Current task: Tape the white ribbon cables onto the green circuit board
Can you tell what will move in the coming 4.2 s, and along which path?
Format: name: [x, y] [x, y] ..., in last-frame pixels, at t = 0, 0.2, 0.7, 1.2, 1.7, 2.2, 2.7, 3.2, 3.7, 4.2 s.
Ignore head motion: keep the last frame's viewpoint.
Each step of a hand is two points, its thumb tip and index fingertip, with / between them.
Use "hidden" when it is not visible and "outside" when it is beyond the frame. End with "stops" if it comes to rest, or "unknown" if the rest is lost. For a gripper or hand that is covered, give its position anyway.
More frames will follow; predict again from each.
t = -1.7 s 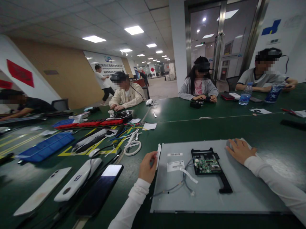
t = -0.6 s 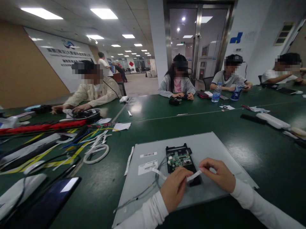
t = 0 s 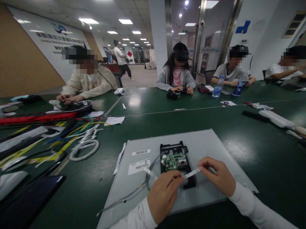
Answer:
white tape strip: [120, 158] [120, 158] [120, 158] [120, 158] [120, 158] [120, 158] [120, 158] [120, 158] [122, 153] [122, 154]
left hand: [176, 188]/[186, 181] [176, 187]/[187, 180] [177, 188]/[188, 180] [179, 190]/[190, 182] [180, 191]/[190, 184] [181, 192]/[189, 186] [181, 193]/[188, 186] [178, 191]/[182, 185] [123, 154]/[119, 156] [121, 155]/[120, 154]

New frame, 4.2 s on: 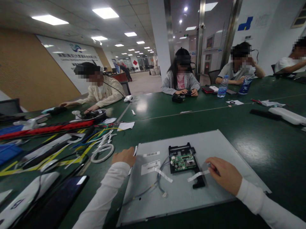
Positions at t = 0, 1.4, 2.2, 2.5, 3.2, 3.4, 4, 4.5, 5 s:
white tape strip: [134, 155] [172, 145] [170, 148] stops
left hand: [135, 156]/[133, 155] [168, 153]/[170, 152] [160, 157]/[162, 155] [160, 157]/[163, 156] [160, 159]/[165, 159] stops
right hand: [212, 170]/[206, 165] [177, 142]/[177, 140] [180, 142]/[181, 141] [180, 143]/[181, 141] [181, 143]/[182, 141] [181, 143]/[181, 143] [181, 144]/[178, 144] [180, 147]/[176, 146] [179, 148]/[175, 146]

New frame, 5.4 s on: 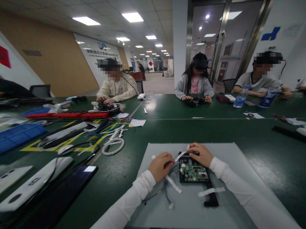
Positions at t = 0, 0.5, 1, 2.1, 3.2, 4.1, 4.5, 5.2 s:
left hand: [171, 164]/[176, 163] [171, 163]/[175, 164] [171, 164]/[175, 164] [173, 165]/[179, 162] [170, 164]/[179, 163] [168, 165]/[174, 167] [170, 164]/[173, 168] [165, 178]/[173, 171]

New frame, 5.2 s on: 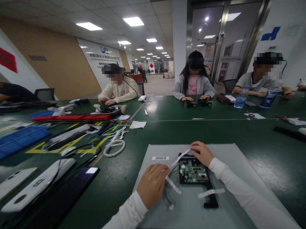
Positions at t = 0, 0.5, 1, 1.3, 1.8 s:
left hand: [165, 179]/[173, 172] [172, 201]/[178, 184] [174, 205]/[175, 182] [174, 206]/[175, 183] [175, 208]/[178, 184]

